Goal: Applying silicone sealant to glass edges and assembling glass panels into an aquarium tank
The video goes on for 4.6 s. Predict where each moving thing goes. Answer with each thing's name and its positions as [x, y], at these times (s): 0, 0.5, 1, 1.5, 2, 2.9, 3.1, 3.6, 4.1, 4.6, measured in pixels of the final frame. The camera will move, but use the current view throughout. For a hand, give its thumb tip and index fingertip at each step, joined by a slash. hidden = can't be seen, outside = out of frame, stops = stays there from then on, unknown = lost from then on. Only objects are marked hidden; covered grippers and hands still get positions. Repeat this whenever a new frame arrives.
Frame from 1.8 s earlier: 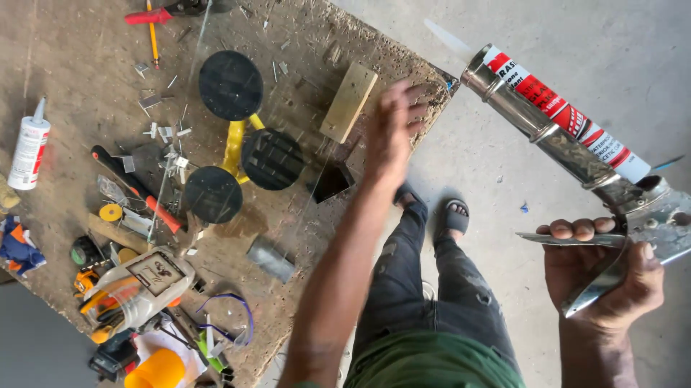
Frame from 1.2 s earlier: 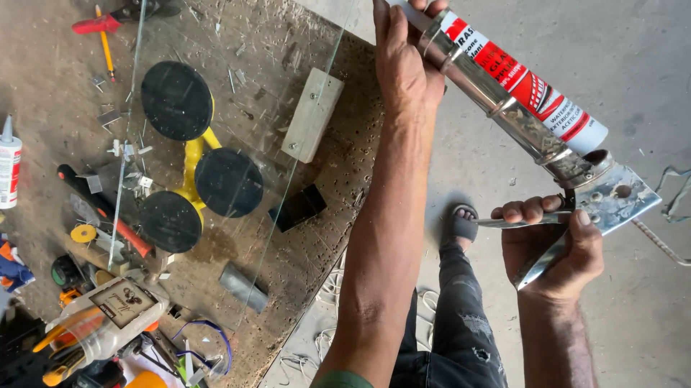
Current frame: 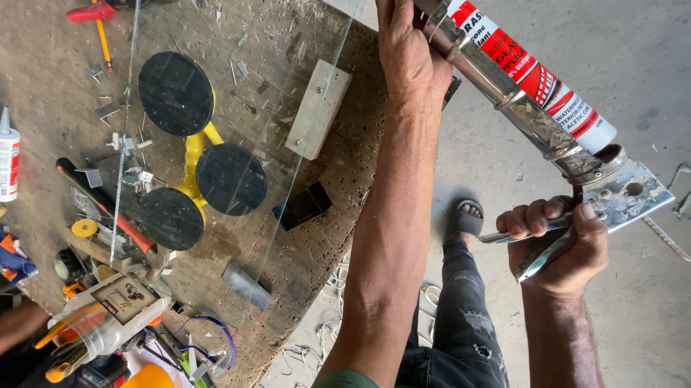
metal caulking gun with silicone tube: [551, 124] [550, 123] [553, 127] [548, 134] [540, 147] [527, 171] [523, 179] [514, 193] [496, 220] [480, 242]
left hand: outside outside outside [393, 5]/outside [382, 19]/outside [369, 53]/[353, 28] [366, 60]/[350, 37] [358, 82]/[341, 60] [347, 107]/[333, 83] [336, 131]/[328, 111]
right hand: [581, 211]/[549, 217] [583, 212]/[551, 218] [588, 215]/[555, 222] [585, 223]/[551, 229] [579, 235]/[547, 242] [568, 259]/[539, 266] [566, 264]/[537, 271] [559, 275]/[530, 283] [540, 303]/[513, 307] [526, 322]/[501, 326]

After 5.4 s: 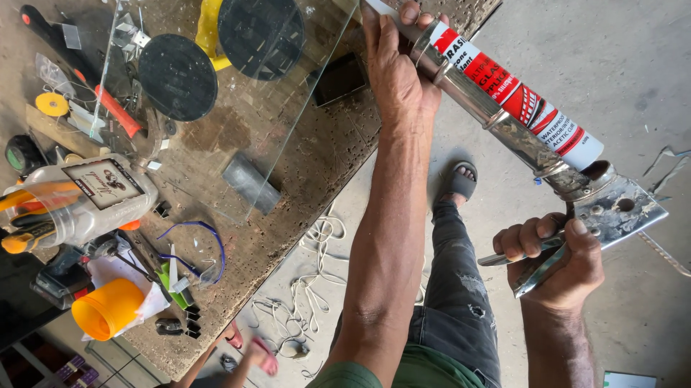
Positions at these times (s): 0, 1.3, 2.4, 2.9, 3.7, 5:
metal caulking gun with silicone tube: [537, 141] [551, 166] [646, 131] [687, 108] [681, 162] [672, 171]
short black rectangular metal tube: [338, 79] [338, 79] [338, 79] [329, 69] [322, 49] [320, 61]
left hand: [384, 17]/outside [396, 36]/[380, 12] [309, 127]/[328, 118] [331, 82]/[337, 80] [311, 77]/[330, 68] [286, 108]/[304, 97]
right hand: [575, 228]/[542, 234] [604, 263]/[565, 264] outside/[674, 292] outside outside outside

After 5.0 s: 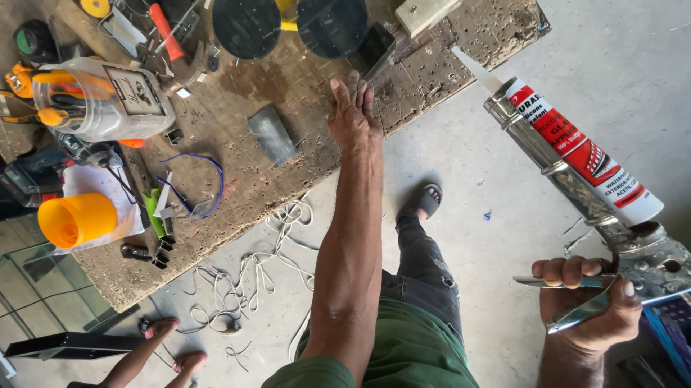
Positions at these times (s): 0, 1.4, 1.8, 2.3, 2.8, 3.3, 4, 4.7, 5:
metal caulking gun with silicone tube: [588, 192] [518, 178] [516, 178] [510, 178] [504, 182] [496, 187] [478, 198] [463, 209] [454, 212]
left hand: [335, 81]/[346, 79] [445, 57]/[444, 37] [443, 56]/[447, 42] [436, 56]/[440, 46] [432, 61]/[432, 51] [422, 67]/[424, 56] [411, 83]/[410, 71] [395, 94]/[396, 82] [389, 97]/[393, 84]
right hand: [625, 284]/[586, 273] [521, 250]/[500, 239] [519, 244]/[498, 239] [515, 244]/[493, 240] [510, 248]/[487, 244] [502, 254]/[479, 250] [483, 263]/[462, 261] [469, 274]/[447, 271] [459, 278]/[442, 268]

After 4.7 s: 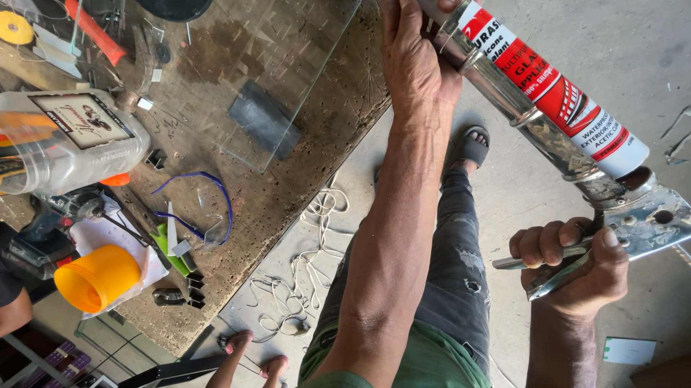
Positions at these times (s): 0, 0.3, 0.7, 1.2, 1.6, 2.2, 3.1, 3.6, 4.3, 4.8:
metal caulking gun with silicone tube: [570, 138] [558, 146] [547, 158] [532, 172] [514, 186] [492, 206] [460, 238] [445, 250] [430, 266] [418, 278]
left hand: outside [401, 3]/outside [401, 7]/outside [391, 22]/[392, 11] [375, 37]/[379, 30] [359, 63]/[354, 47] [333, 101]/[323, 79] [322, 121]/[309, 96] [309, 142]/[300, 116] [297, 158]/[287, 132]
right hand: [604, 236]/[562, 240] [593, 248]/[556, 239] [579, 253]/[542, 255] [564, 264]/[526, 267] [545, 275]/[509, 276] [523, 290]/[491, 291] [495, 314]/[464, 313] [481, 325]/[452, 324] [470, 336]/[444, 339] [459, 348]/[432, 351]

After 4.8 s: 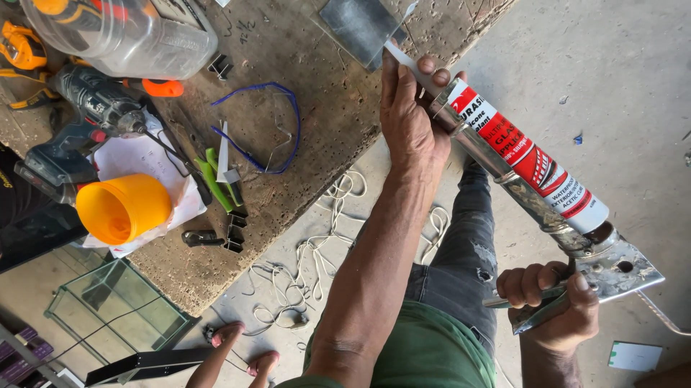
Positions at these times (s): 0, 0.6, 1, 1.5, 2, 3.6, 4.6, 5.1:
metal caulking gun with silicone tube: [542, 197] [521, 208] [647, 210] outside outside hidden hidden hidden
left hand: [405, 66]/[388, 43] [385, 87]/[385, 69] [412, 44]/[400, 40] [415, 27]/[402, 25] [459, 18]/outside [341, 173]/[335, 179] unknown
right hand: [577, 280]/[541, 287] [569, 295]/[535, 284] [672, 325]/[627, 304] outside/[682, 269] outside unknown

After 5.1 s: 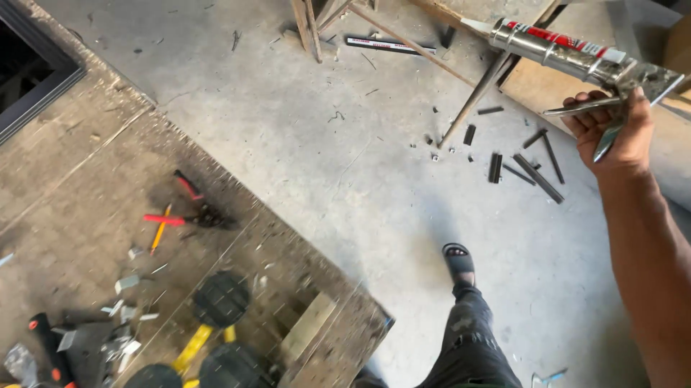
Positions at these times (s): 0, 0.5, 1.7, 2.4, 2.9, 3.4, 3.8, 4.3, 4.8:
metal caulking gun with silicone tube: [583, 63] outside hidden hidden hidden hidden hidden hidden [490, 2]
clear glass panel: [232, 339] [232, 339] [232, 339] [232, 339] [232, 339] [233, 345] [239, 347] [248, 371] [647, 385]
right hand: [633, 86]/[590, 93] [507, 13]/[485, 25] [402, 211]/[401, 211] outside outside/[487, 381] outside outside outside outside

